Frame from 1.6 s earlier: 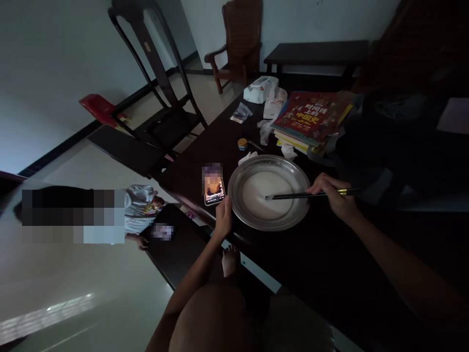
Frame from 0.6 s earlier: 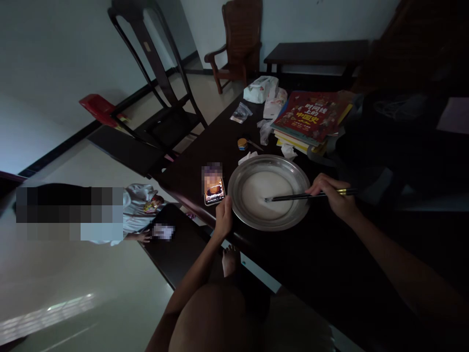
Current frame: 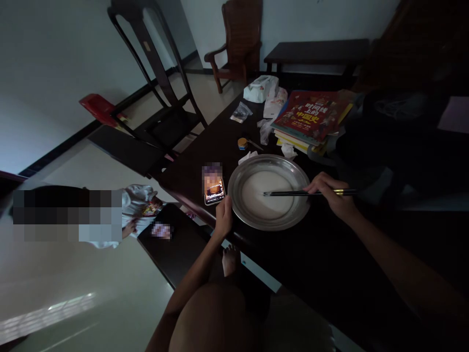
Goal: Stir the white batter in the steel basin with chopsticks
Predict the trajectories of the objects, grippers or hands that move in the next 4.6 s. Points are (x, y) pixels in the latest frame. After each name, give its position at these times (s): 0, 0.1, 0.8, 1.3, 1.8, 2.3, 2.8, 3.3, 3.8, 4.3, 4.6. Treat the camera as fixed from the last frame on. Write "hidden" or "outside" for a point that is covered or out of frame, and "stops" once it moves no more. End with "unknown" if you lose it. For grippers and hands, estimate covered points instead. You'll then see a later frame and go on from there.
pair of black chopsticks with gold bands: (309, 193) (305, 197) (303, 199) (306, 194) (303, 199) (308, 193) (301, 199) (308, 195) (300, 198) (309, 193) (307, 193)

